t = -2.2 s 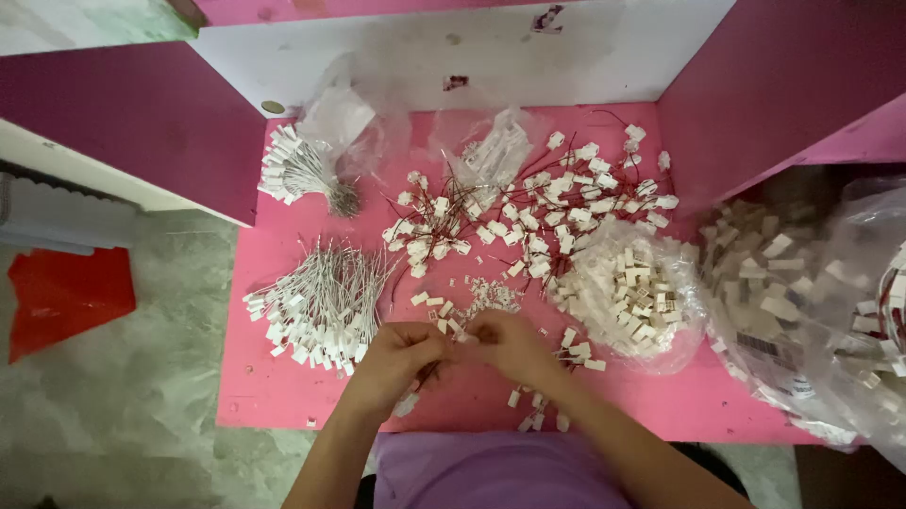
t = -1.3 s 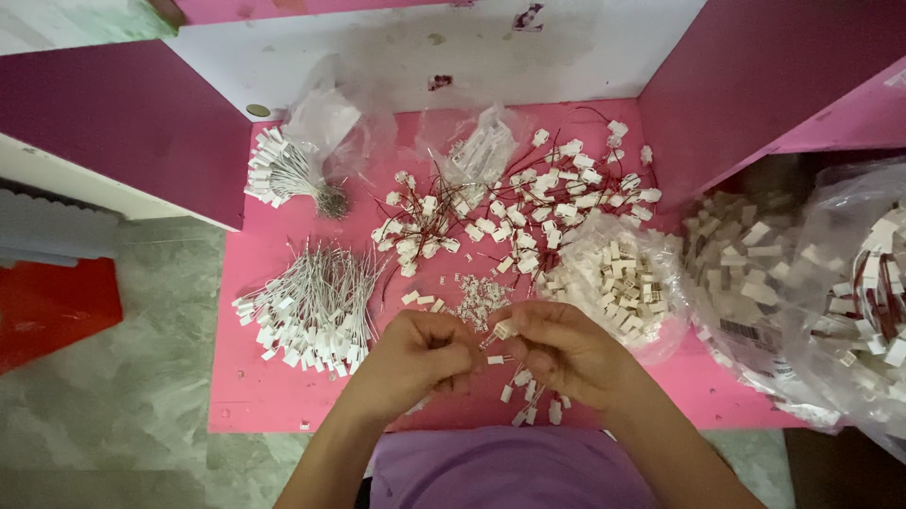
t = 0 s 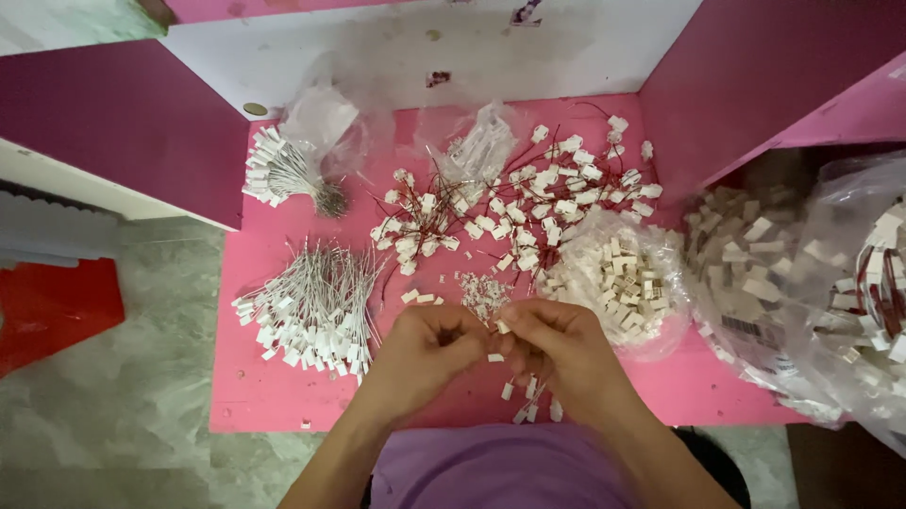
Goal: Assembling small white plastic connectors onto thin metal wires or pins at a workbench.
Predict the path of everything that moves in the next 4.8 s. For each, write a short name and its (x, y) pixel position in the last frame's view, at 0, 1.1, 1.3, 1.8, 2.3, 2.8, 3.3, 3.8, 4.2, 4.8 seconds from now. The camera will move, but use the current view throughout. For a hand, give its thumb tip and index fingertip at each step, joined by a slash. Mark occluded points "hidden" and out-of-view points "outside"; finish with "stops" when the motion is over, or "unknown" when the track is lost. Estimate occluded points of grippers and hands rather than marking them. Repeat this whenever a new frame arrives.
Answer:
red wire lead with white plug: (488, 334) (479, 339) (473, 344) (455, 359) (396, 404) (365, 378) (381, 374) (401, 388) (457, 401) (359, 407)
small white connector housing: (503, 327) (517, 317) (506, 304) (484, 324) (448, 360) (405, 364) (410, 359) (451, 372) (503, 368) (398, 365)
left hand: (478, 342)/(483, 353) (471, 256)/(470, 254) (498, 282)/(504, 278) (472, 315)/(478, 306) (416, 360)/(425, 334) (386, 384)/(389, 360) (388, 380)/(387, 357) (373, 341)/(387, 332) (357, 320)/(350, 316) (370, 334)/(381, 331)
right hand: (517, 316)/(501, 320) (521, 303)/(513, 309) (515, 295)/(499, 294) (494, 309)/(481, 311) (453, 342)/(447, 353) (424, 350)/(417, 355) (434, 342)/(434, 351) (459, 359)/(454, 371) (509, 341)/(503, 356) (388, 342)/(389, 356)

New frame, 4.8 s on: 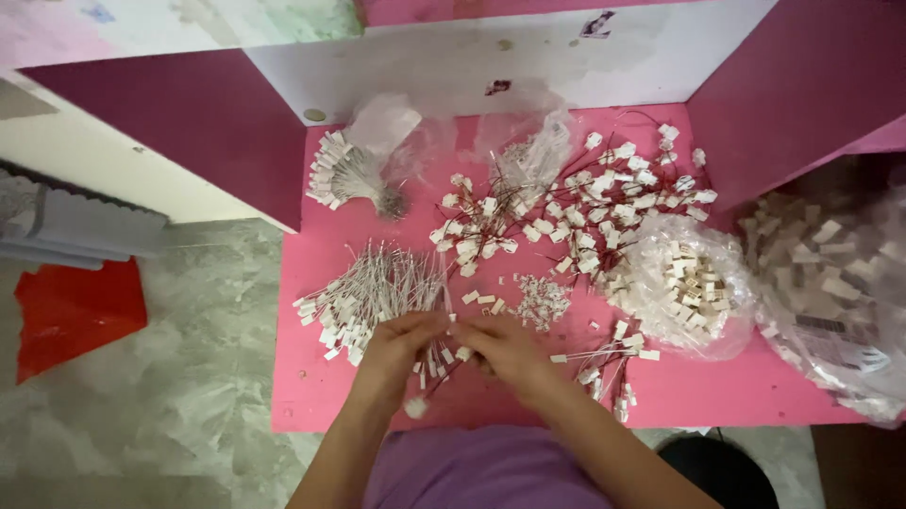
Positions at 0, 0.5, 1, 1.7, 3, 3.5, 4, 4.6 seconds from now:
red wire lead with white plug: (429, 393) (491, 439) (482, 435) (514, 353) (513, 348) (492, 370) (484, 376) (492, 372)
small white connector housing: (464, 353) (503, 366) (503, 378) (541, 338) (529, 336) (534, 335) (518, 342) (520, 340)
white wire lead with white plug: (447, 300) (440, 287) (455, 292) (456, 396) (511, 338) (515, 342) hidden hidden
left hand: (441, 322)/(447, 320) (449, 313)/(465, 315) (432, 249)/(439, 246) (511, 338)/(516, 338) (501, 336)/(506, 343) (499, 354)/(495, 361) (502, 354)/(491, 356) (505, 346)/(504, 350)
right hand: (456, 331)/(453, 345) (485, 336)/(476, 357) (483, 346)/(470, 355) (540, 308)/(531, 316) (530, 314)/(523, 322) (541, 306)/(527, 325) (518, 324)/(513, 330) (524, 319)/(515, 338)

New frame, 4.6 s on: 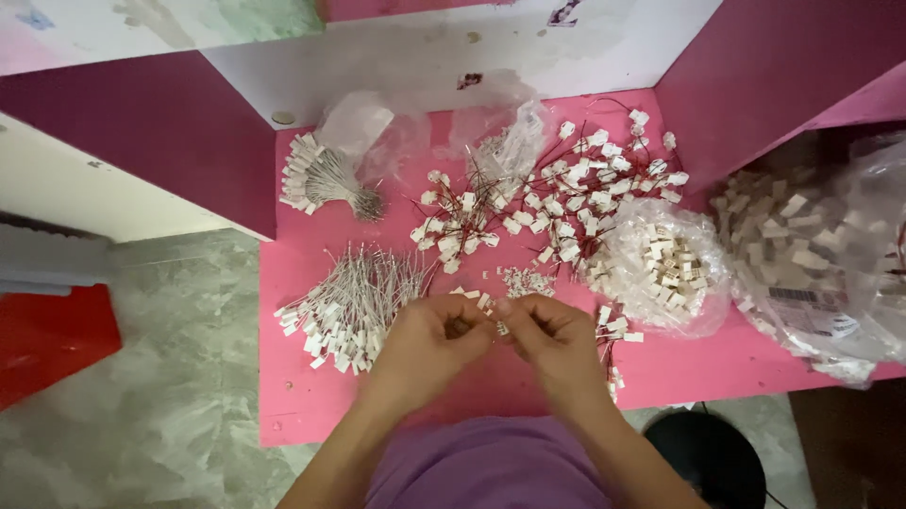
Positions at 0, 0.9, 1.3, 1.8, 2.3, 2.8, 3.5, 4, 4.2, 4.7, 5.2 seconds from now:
red wire lead with white plug: (478, 362) (488, 357) (496, 348) (509, 367) hidden hidden (595, 364) hidden hidden hidden hidden
small white connector housing: (503, 328) (520, 349) (534, 335) (540, 336) (537, 316) (524, 338) (624, 336) hidden hidden hidden hidden
white wire lead with white plug: hidden (475, 363) (480, 338) (498, 359) hidden hidden (582, 347) hidden hidden hidden hidden
red wire lead with white plug: hidden hidden hidden hidden hidden hidden hidden (452, 244) (464, 271) (509, 285) (483, 319)
left hand: (488, 334)/(487, 338) (487, 284)/(484, 273) (508, 291)/(508, 283) (531, 321)/(533, 304) (528, 329)/(526, 311) (523, 350)/(525, 332) (446, 304)/(445, 295) (466, 263)/(450, 254) (467, 262)/(458, 260) (492, 288)/(496, 287) (481, 270)/(490, 274)
right hand: (505, 306)/(498, 327) (526, 330)/(519, 347) (539, 314)/(524, 317) (544, 311)/(533, 326) (555, 300)/(544, 305) (531, 323)/(534, 339) (630, 318)/(643, 319) (529, 313)/(520, 317) (505, 314)/(495, 319) (504, 303)/(497, 302) (479, 346)/(504, 346)

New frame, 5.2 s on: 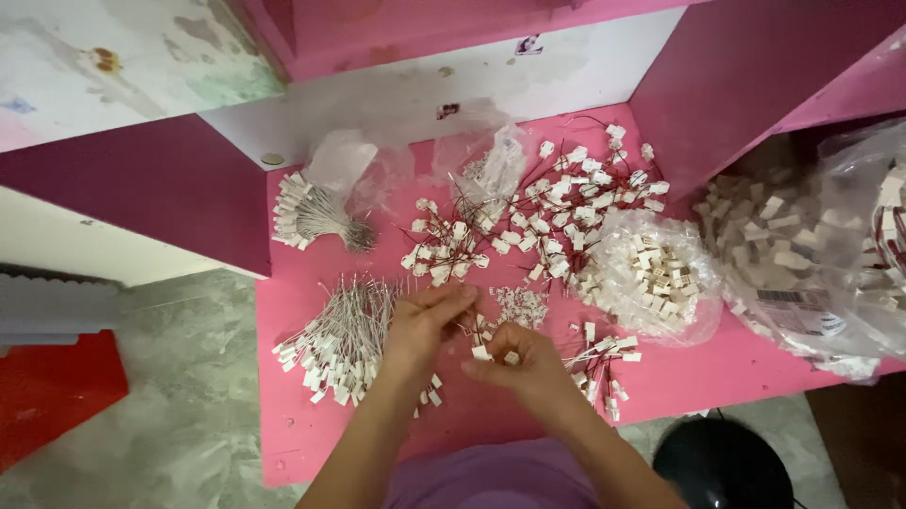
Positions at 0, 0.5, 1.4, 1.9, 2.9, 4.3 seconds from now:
red wire lead with white plug: (473, 341) (468, 402) (461, 398) (447, 399) (445, 411) (460, 406)
small white connector housing: (511, 358) (553, 323) (552, 329) (526, 326) (533, 343) (533, 318)
left hand: (467, 293)/(476, 296) (508, 353)/(520, 361) (503, 356)/(510, 370) (482, 347)/(492, 352) (493, 367)/(499, 379) (493, 348)/(499, 362)
right hand: (471, 368)/(496, 367) (523, 317)/(511, 327) (514, 325)/(507, 337) (540, 314)/(511, 295) (546, 321)/(530, 336) (551, 320)/(531, 300)

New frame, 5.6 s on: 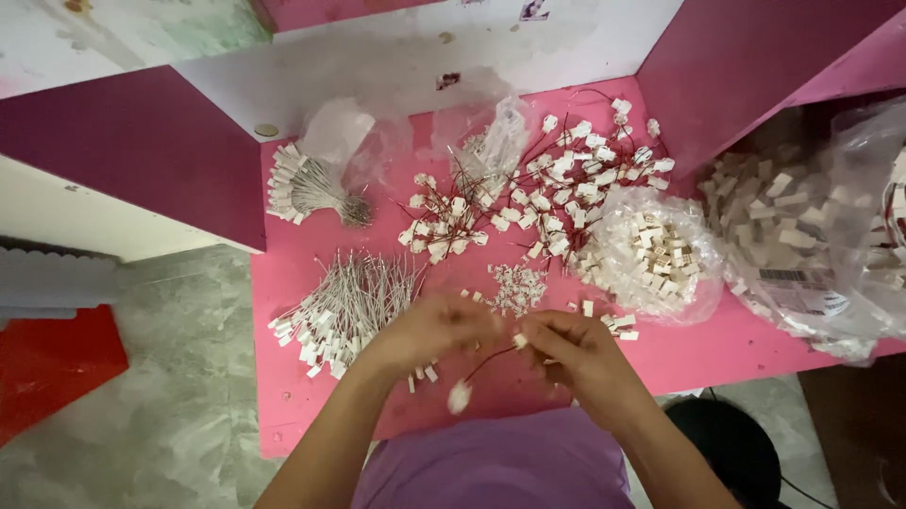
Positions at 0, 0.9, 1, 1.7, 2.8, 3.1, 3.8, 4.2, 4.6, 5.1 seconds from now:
red wire lead with white plug: (471, 379) (492, 336) (493, 338) hidden (497, 376) (452, 402) (460, 393) (463, 402) (482, 396) (515, 388)
small white connector housing: (520, 341) (525, 314) (527, 311) (529, 301) (513, 340) (453, 368) (464, 362) (472, 357) (478, 355) (515, 341)
white wire lead with white plug: hidden hidden hidden hidden hidden (422, 331) (444, 328) (435, 315) (434, 281) (444, 351)
left hand: (495, 331)/(500, 333) (512, 295)/(514, 286) (516, 297)/(520, 283) (522, 315)/(520, 294) (399, 353)/(392, 355) (419, 346)/(424, 357) (438, 337)/(441, 325) (428, 330)/(427, 316) (451, 314)/(463, 309) (452, 301)/(471, 304)
right hand: (534, 324)/(517, 332) (529, 301)/(517, 305) (535, 296)/(522, 301) (546, 282)/(544, 290) (513, 315)/(509, 330) (443, 348)/(442, 342) (452, 349)/(456, 337) (454, 339)/(448, 351) (459, 334)/(459, 344) (489, 323)/(477, 329)

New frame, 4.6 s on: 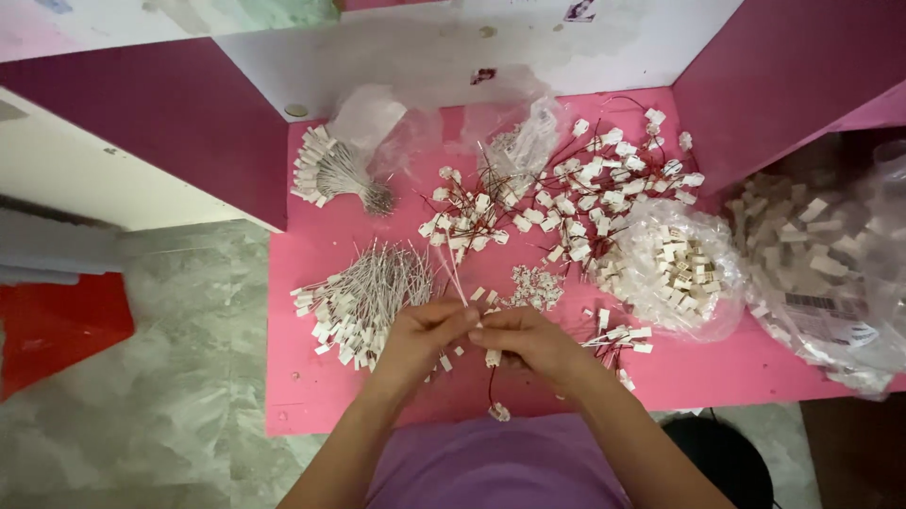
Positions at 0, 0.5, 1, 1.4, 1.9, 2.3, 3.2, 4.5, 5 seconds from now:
red wire lead with white plug: (494, 399) (531, 394) (547, 380) (521, 328) (527, 325) (529, 326) hidden (546, 371) (540, 372)
small white connector housing: (493, 358) (535, 347) (548, 332) (540, 316) (547, 314) (550, 312) (539, 330) (568, 345) (571, 341)
white wire lead with white plug: (454, 280) (464, 350) (479, 382) (430, 409) (437, 409) (441, 409) (468, 378) (525, 397) (516, 395)
left hand: (471, 314)/(481, 310) (477, 301)/(495, 306) (512, 343)/(523, 348) (497, 328)/(505, 339) (504, 328)/(505, 348) (510, 331)/(507, 348) (537, 337)/(535, 354) (552, 310)/(560, 302) (555, 326)/(567, 303)
right hand: (476, 335)/(474, 344) (510, 326)/(497, 332) (534, 299)/(528, 304) (546, 290)/(533, 304) (559, 285)/(542, 300) (559, 289)/(545, 296) (549, 309)/(538, 314) (565, 315)/(559, 331) (574, 315)/(560, 330)

